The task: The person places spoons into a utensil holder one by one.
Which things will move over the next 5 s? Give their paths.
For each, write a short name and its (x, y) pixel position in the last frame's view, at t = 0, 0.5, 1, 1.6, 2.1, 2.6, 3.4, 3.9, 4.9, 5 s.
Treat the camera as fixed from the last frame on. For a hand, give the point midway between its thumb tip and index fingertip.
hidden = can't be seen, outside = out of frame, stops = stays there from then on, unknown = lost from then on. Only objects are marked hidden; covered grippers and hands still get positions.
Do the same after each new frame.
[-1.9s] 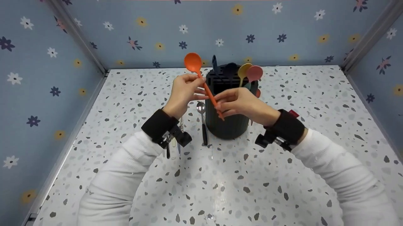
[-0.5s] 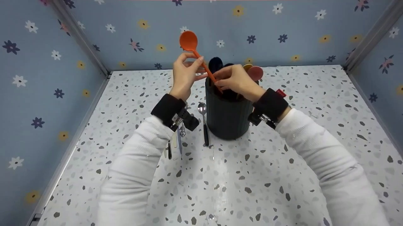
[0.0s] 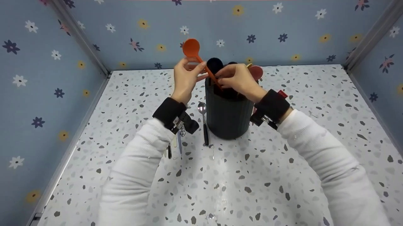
orange plastic spoon: (203, 65) (213, 79) (216, 86) stops
left hand: (199, 60) (200, 71) (190, 84) (191, 98) (196, 106) (196, 111) (198, 115) (197, 118) (199, 126) (200, 127)
right hand: (213, 76) (212, 79) (209, 90) (207, 113) (210, 126) (213, 134) (210, 140) (209, 140) (211, 141) (212, 141)

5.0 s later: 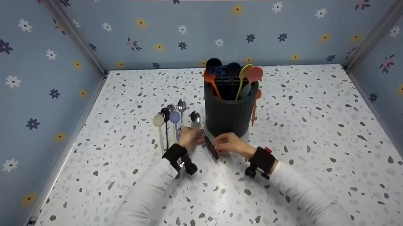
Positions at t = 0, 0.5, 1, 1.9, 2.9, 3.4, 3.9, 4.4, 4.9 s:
steel spoon with dark handle: (205, 135) (207, 135) (208, 133) (210, 125) (211, 96) (211, 76) (210, 66) (216, 79) (228, 81)
left hand: (199, 128) (199, 127) (200, 124) (202, 114) (203, 84) (202, 66) (203, 56) (202, 63) (186, 74)
right hand: (211, 143) (211, 143) (213, 141) (215, 134) (220, 108) (220, 91) (219, 82) (220, 80) (222, 93)

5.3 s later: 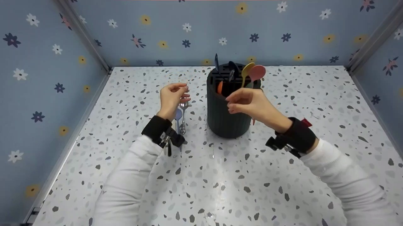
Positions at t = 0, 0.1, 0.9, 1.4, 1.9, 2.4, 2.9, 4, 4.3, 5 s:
beige plastic spoon: (163, 125) (163, 125) (163, 125) (163, 125) (163, 125) (165, 127) (165, 128) (187, 129) (196, 131) (208, 137)
left hand: (184, 84) (183, 86) (171, 102) (160, 110) (158, 116) (159, 122) (158, 124) (180, 124) (187, 125) (199, 130)
right hand: (225, 101) (223, 105) (223, 121) (224, 128) (224, 132) (224, 136) (224, 140) (219, 144) (215, 146) (211, 147)

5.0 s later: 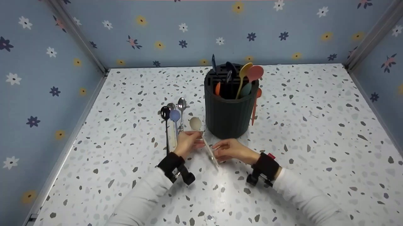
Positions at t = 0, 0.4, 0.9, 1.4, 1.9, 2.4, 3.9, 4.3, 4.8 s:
beige plastic spoon: (205, 142) (208, 141) (210, 135) (209, 127) (209, 117) (210, 108) (207, 67) (213, 74) (224, 93)
left hand: (197, 131) (200, 129) (200, 124) (200, 115) (200, 107) (201, 96) (199, 56) (206, 65) (198, 71)
right hand: (210, 149) (211, 149) (212, 144) (213, 137) (215, 129) (216, 119) (226, 86) (226, 94) (226, 101)

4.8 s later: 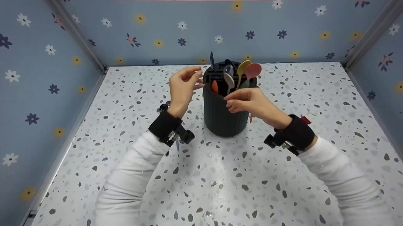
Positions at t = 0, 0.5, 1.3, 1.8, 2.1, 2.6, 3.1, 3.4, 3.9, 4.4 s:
glossy black spoon: (164, 109) (164, 109) (164, 109) (164, 109) (164, 109) (166, 130) (167, 131) (167, 132) (171, 132) (184, 132)
left hand: (196, 68) (179, 84) (166, 104) (162, 111) (162, 113) (161, 118) (161, 122) (163, 123) (166, 123) (180, 124)
right hand: (224, 98) (224, 108) (229, 125) (232, 131) (231, 134) (231, 136) (230, 137) (230, 138) (226, 141) (222, 143)

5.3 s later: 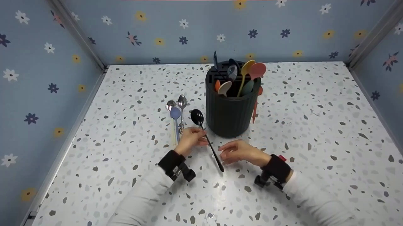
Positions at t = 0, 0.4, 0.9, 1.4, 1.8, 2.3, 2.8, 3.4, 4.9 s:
glossy black spoon: (208, 139) (211, 140) (213, 136) (214, 129) (215, 119) (217, 103) (219, 81) (225, 58) hidden
left hand: (201, 129) (205, 130) (206, 125) (207, 118) (208, 107) (210, 90) (212, 67) (219, 43) (206, 61)
right hand: (217, 151) (216, 154) (218, 152) (219, 146) (220, 137) (221, 124) (222, 104) (224, 81) (234, 84)

